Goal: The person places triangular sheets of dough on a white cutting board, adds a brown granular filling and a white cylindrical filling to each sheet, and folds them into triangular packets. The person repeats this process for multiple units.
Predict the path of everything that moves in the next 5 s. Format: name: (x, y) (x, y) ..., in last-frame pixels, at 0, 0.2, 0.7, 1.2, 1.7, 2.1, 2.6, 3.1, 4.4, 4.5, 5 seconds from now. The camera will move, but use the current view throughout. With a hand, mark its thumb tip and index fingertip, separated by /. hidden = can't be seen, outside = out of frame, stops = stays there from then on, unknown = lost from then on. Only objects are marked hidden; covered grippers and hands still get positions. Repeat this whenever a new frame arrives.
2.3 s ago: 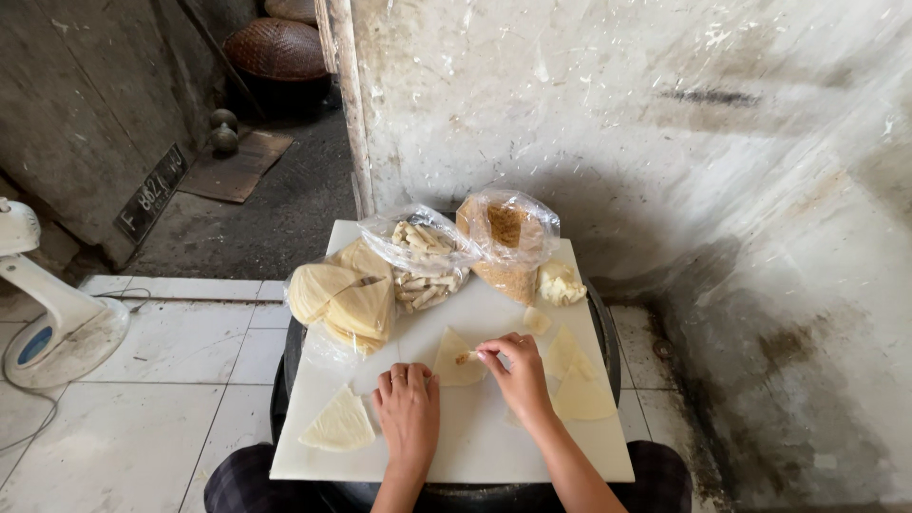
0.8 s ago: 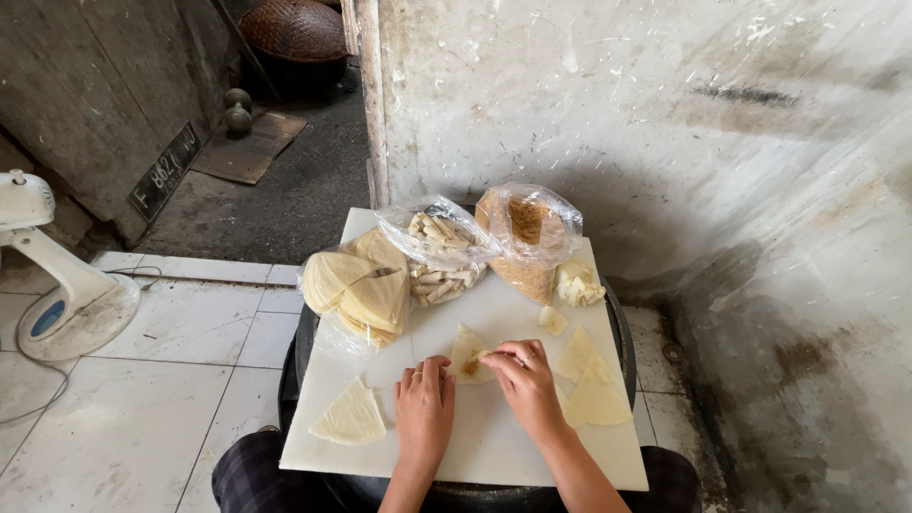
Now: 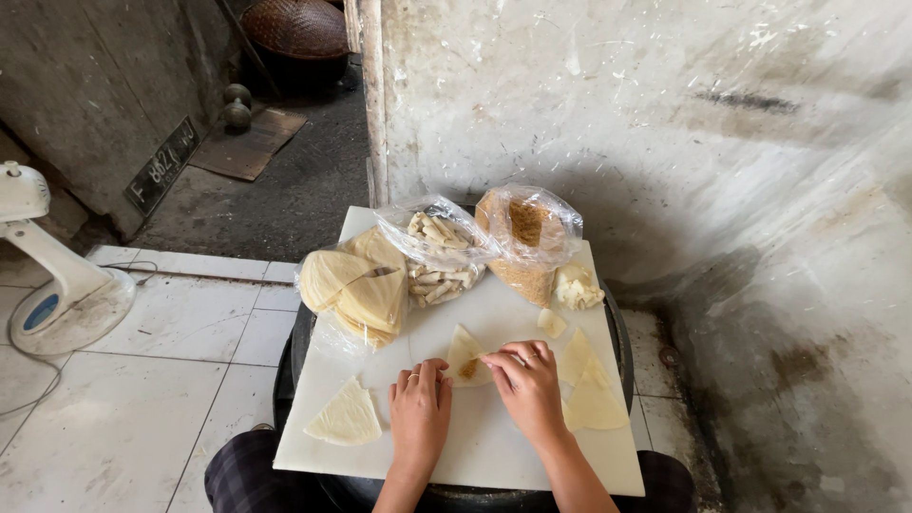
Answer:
triangular dough sheet with filling: (466, 359) (466, 359) (467, 359) (461, 359) (461, 349) (456, 355) (459, 365) (456, 375) (449, 361) (448, 358) (428, 367)
narrow folded dough scrap: (483, 356) (483, 350) (518, 342) stops
left hand: (445, 380)/(442, 366) (446, 380)/(443, 366) (452, 390)/(445, 362) (451, 379)/(452, 374) (452, 358)/(450, 355) (446, 367)/(447, 366) (453, 375)/(446, 373) (450, 386)/(445, 385) (426, 379)/(412, 366) (426, 379)/(412, 367) (430, 378)/(409, 358)
right hand: (494, 363)/(488, 356) (495, 358)/(491, 351) (490, 364)/(497, 356) (474, 369)/(475, 357) (469, 363)/(468, 353) (469, 366)/(465, 359) (476, 374)/(473, 366) (476, 382)/(469, 380) (480, 372)/(449, 347) (473, 363)/(448, 336) (448, 375)/(443, 356)

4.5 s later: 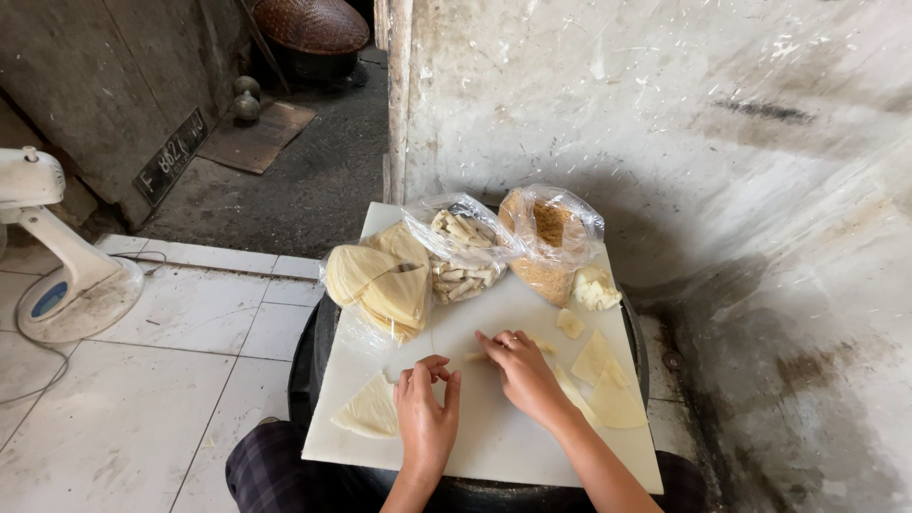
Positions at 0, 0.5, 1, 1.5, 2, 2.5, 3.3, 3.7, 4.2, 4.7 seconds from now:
triangular dough sheet with filling: (476, 356) (461, 365) (465, 236) hidden hidden hidden hidden hidden hidden hidden
triangular dough sheet: (570, 388) (570, 388) (570, 388) (570, 388) (573, 386) (500, 347) stops
small square dough scrap: (570, 323) (570, 323) (570, 323) (570, 323) (570, 323) (570, 323) (579, 288) (558, 218) (554, 215) (550, 212)
left hand: (457, 377)/(444, 364) (463, 375)/(443, 356) (466, 384)/(459, 373) (480, 389)/(477, 384) (485, 389)/(481, 384) (473, 382)/(469, 379) (498, 403)/(482, 363) (497, 397)/(477, 356) stops
right hand: (501, 362)/(477, 335) (479, 374)/(474, 355) (502, 262)/(507, 253) (564, 433)/(564, 419) (582, 397)/(578, 393) (513, 366)/(510, 359) (576, 279)/(581, 271) (563, 211)/(567, 198) (536, 222)/(543, 201) (548, 222)/(556, 201)

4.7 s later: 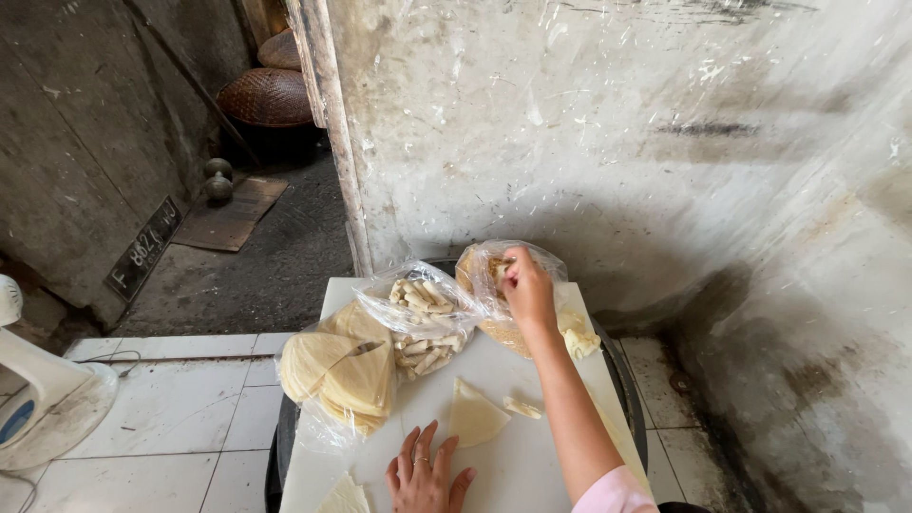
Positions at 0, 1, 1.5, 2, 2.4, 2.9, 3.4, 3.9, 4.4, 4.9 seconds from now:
small square dough scrap: (503, 268) (509, 276) (498, 278) (517, 269) (516, 321) (469, 401) (470, 411) (479, 406) (515, 382) (514, 380)
left hand: (473, 470)/(451, 435) (483, 473)/(457, 437) (480, 473)/(457, 435) (474, 478)/(459, 440) (449, 462)/(427, 441) (439, 467)/(423, 452) (449, 446)/(432, 430) (455, 449)/(435, 441) (453, 449)/(443, 439) (452, 460)/(447, 435)
right hand: (504, 277)/(508, 256) (511, 275)/(514, 264) (501, 279)/(504, 267) (523, 271)/(525, 260) (522, 325)/(526, 311) (476, 405)/(476, 389) (482, 416)/(477, 393) (492, 408)/(488, 386) (492, 407)/(498, 401) (482, 413)/(486, 395)

